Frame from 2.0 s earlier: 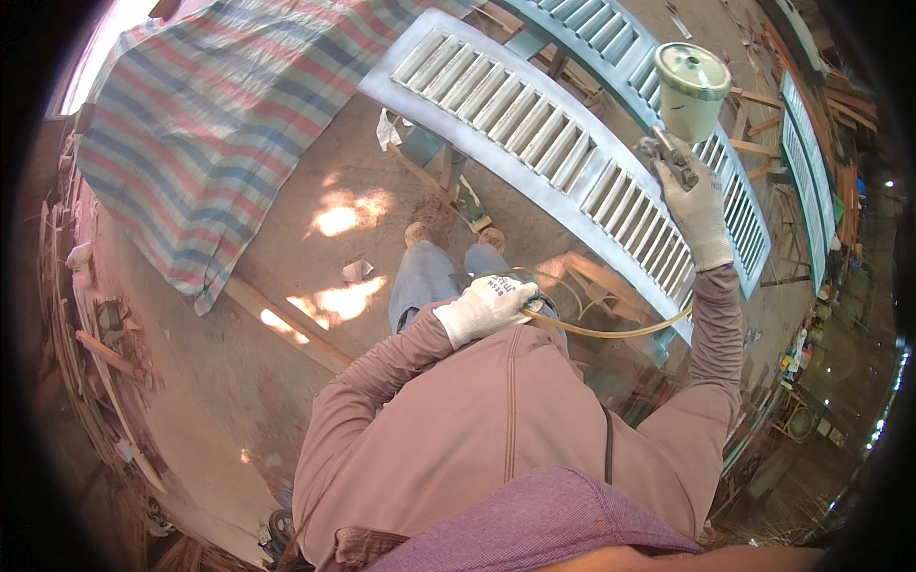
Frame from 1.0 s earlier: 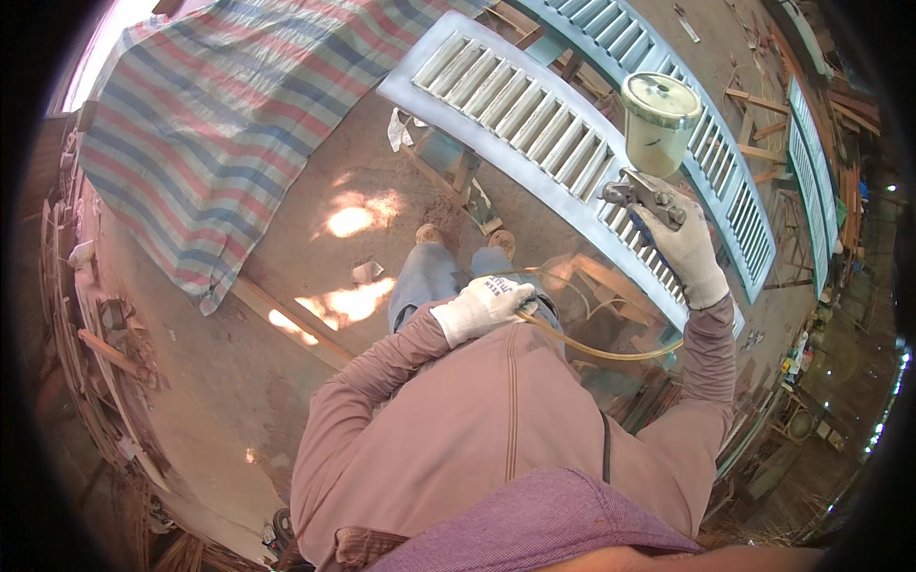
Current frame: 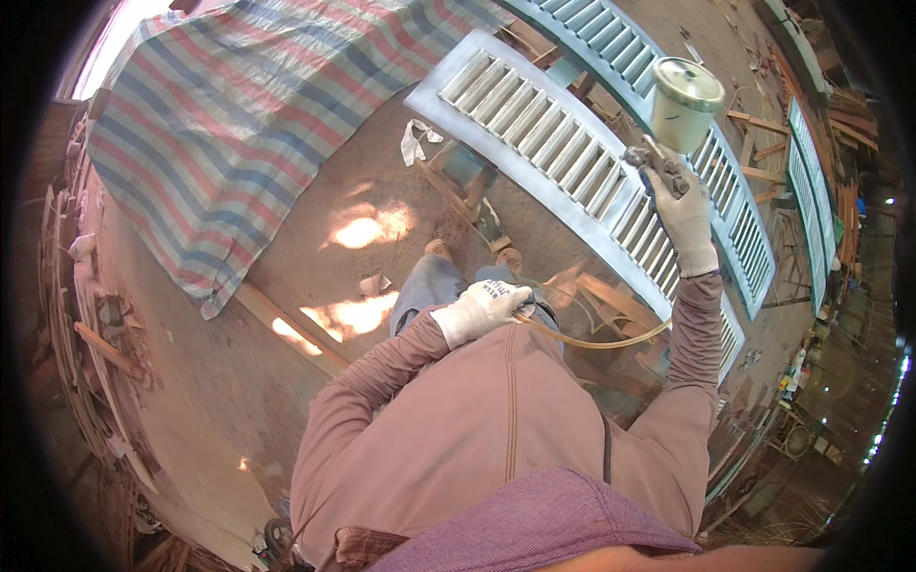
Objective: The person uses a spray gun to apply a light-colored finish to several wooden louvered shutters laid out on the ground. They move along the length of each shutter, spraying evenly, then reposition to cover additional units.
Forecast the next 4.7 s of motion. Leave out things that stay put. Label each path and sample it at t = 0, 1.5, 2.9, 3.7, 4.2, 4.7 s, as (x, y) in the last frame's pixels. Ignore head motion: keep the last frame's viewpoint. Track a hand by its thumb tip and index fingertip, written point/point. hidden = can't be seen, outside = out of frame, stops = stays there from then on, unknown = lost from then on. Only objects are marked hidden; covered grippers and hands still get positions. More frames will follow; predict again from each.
spray gun with paint cup: (676, 137) (617, 199) (594, 27) (566, 13) (554, 15) (556, 68)
yellow air hose: (590, 345) (544, 368) (503, 270) (506, 265) (499, 265) (501, 300)
left hand: (525, 315)/(520, 306) (501, 293)/(496, 289) (445, 230)/(442, 224) (446, 227)/(443, 221) (444, 221)/(439, 216) (455, 230)/(454, 223)
right hand: (651, 172)/(656, 149) (589, 240)/(597, 210) (560, 61)/(573, 38) (540, 51)/(552, 30) (531, 52)/(542, 32) (529, 110)/(540, 84)

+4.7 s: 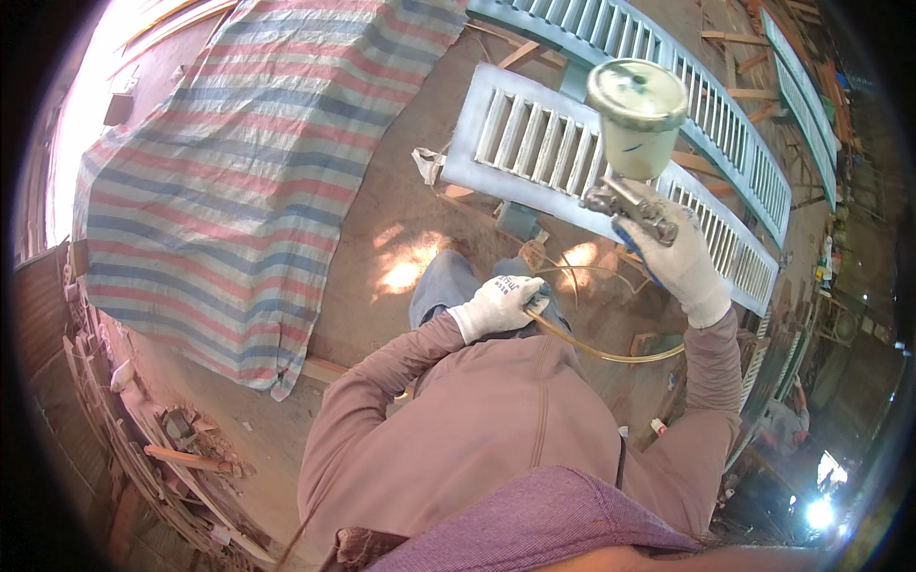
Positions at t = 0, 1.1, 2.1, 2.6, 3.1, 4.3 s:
spray gun with paint cup: (635, 166) (636, 123) (745, 327) (659, 257) (706, 317) (731, 418)
yellow air hose: (601, 356) (604, 347) (585, 369) (541, 361) (532, 374) (643, 392)
left hand: (544, 304)/(538, 294) (538, 304)/(537, 286) (566, 322)/(555, 319) (534, 310)/(527, 309) (532, 317)/(527, 310) (660, 377)/(648, 367)
right hand: (621, 224)/(621, 183) (630, 175)/(636, 144) (721, 348)/(728, 327) (637, 298)/(643, 269) (679, 332)/(688, 316) (715, 424)/(724, 413)

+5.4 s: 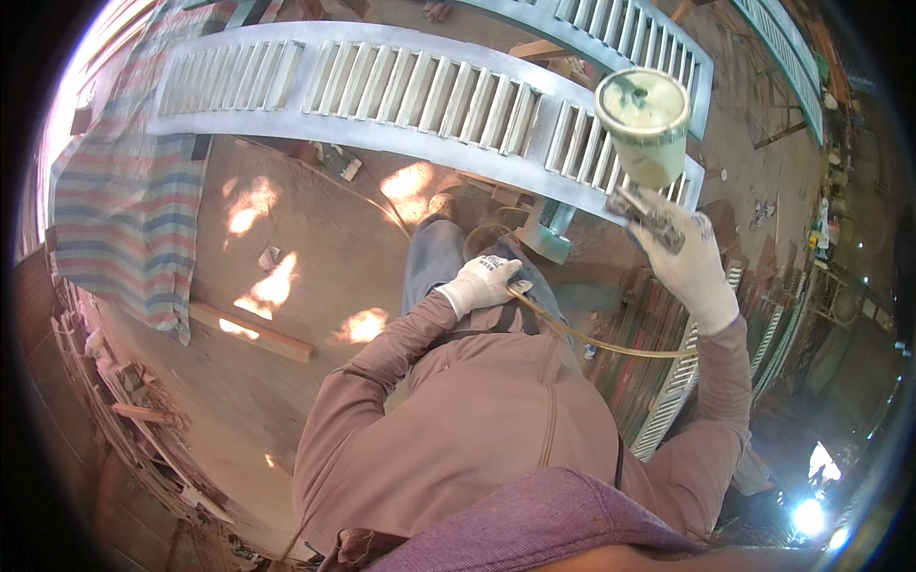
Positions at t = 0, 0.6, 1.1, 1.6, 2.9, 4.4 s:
spray gun with paint cup: (648, 172) (667, 122) (668, 101) (633, 138) (576, 108) (459, 20)
yellow air hose: (590, 342) (592, 323) (581, 314) (582, 329) (578, 317) (578, 283)
left hand: (528, 287)/(510, 278) (522, 282)/(505, 273) (515, 275)/(498, 266) (512, 269)/(496, 259) (503, 265)/(489, 256) (496, 258)/(485, 250)
right hand: (632, 224)/(640, 188) (646, 172)/(654, 141) (638, 145)/(647, 116) (617, 196)/(619, 158) (573, 174)/(564, 134) (470, 77)/(463, 51)

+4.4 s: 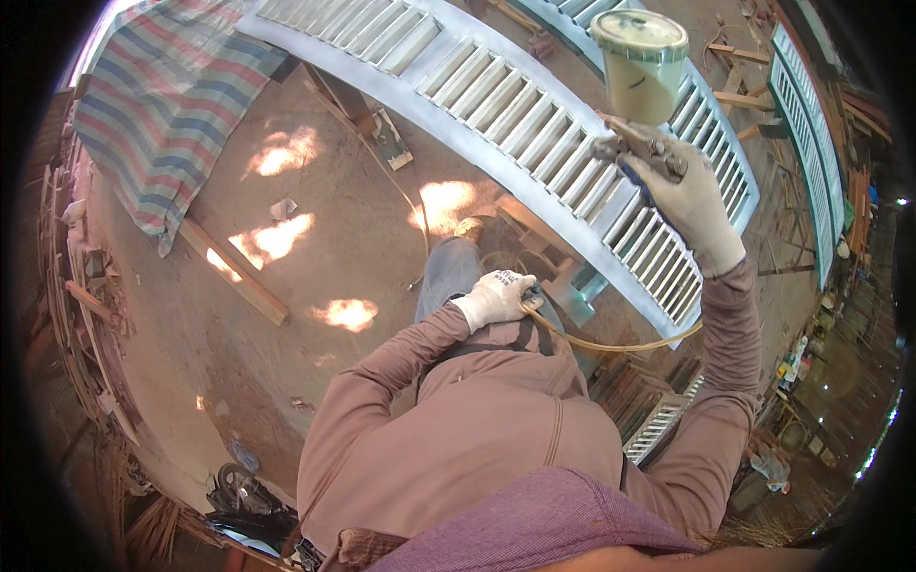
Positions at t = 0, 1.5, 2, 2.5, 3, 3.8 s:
spray gun with paint cup: (640, 110) (611, 23) (554, 15) (523, 44) (566, 177) (587, 200)
yellow air hose: (601, 347) (591, 314) (586, 304) (538, 293) (536, 285) (533, 281)
left hand: (540, 303)/(528, 292) (531, 293)/(519, 284) (531, 285)/(518, 273) (533, 283)/(522, 271) (537, 279)/(528, 265) (533, 283)/(539, 260)
right hand: (628, 161)/(626, 133) (586, 63)/(592, 45) (547, 59)/(546, 40) (527, 96)/(504, 74) (569, 227)/(552, 200) (582, 253)/(568, 223)

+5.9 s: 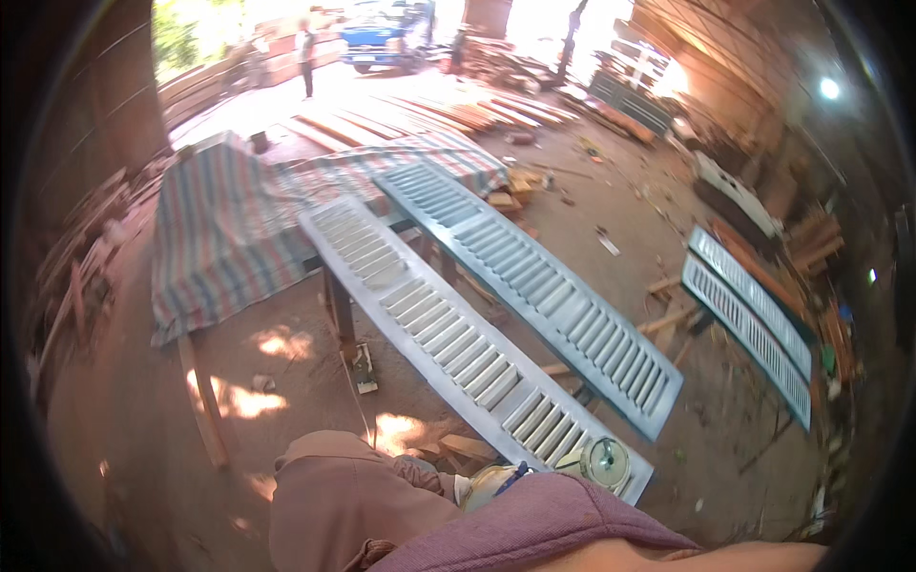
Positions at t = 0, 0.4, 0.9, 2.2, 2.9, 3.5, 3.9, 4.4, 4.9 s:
spray gun with paint cup: (591, 465) (546, 458) (513, 475) (484, 454) (460, 445) (453, 458) (502, 483) (631, 497) (707, 491)
yellow air hose: (366, 429) (391, 488) (426, 514) (425, 538) (409, 537) (422, 559) outside outside outside
left hand: (513, 478)/(525, 474) (509, 513)/(521, 496) (484, 507)/(489, 495) (475, 488)/(477, 474) (440, 459)/(454, 464) (430, 474)/(440, 474) (478, 495)/(497, 498) (590, 536)/(588, 511) outside/(584, 570)
right hand: (550, 512)/(569, 492) (641, 535)/(654, 523) (509, 523)/(515, 503) unknown

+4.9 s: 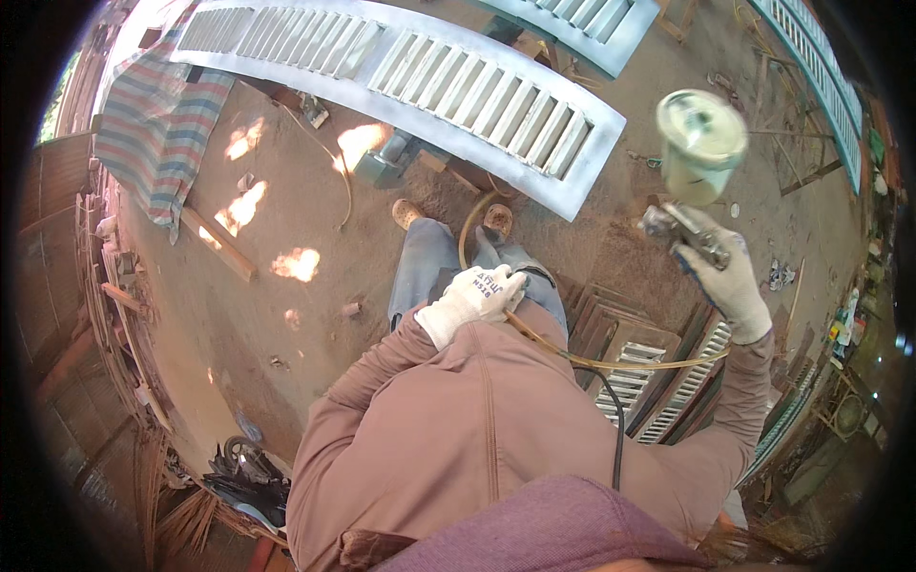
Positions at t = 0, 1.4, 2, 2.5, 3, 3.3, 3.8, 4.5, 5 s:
spray gun with paint cup: (693, 190) (688, 130) (672, 93) (611, 100) (591, 92) (611, 54) (557, 66) (513, 38) (475, 36)
yellow air hose: (594, 363) (592, 343) (594, 332) (590, 340) (588, 334) (580, 318) (575, 322) (566, 312) (552, 307)
left hand: (515, 299)/(514, 283) (516, 304)/(511, 281) (512, 299)/(506, 274) (510, 294)/(505, 270) (503, 288)/(497, 262) (497, 284)/(490, 260) (489, 280)/(482, 259) (477, 273)/(475, 253) (466, 268)/(460, 249)
right hand: (679, 251)/(675, 208) (671, 180)/(677, 153) (654, 140)/(656, 112) (606, 148)/(600, 119) (595, 147)/(587, 123) (602, 102)/(608, 83) (561, 117)/(554, 99) (518, 86)/(513, 69) (476, 84)/(472, 65)

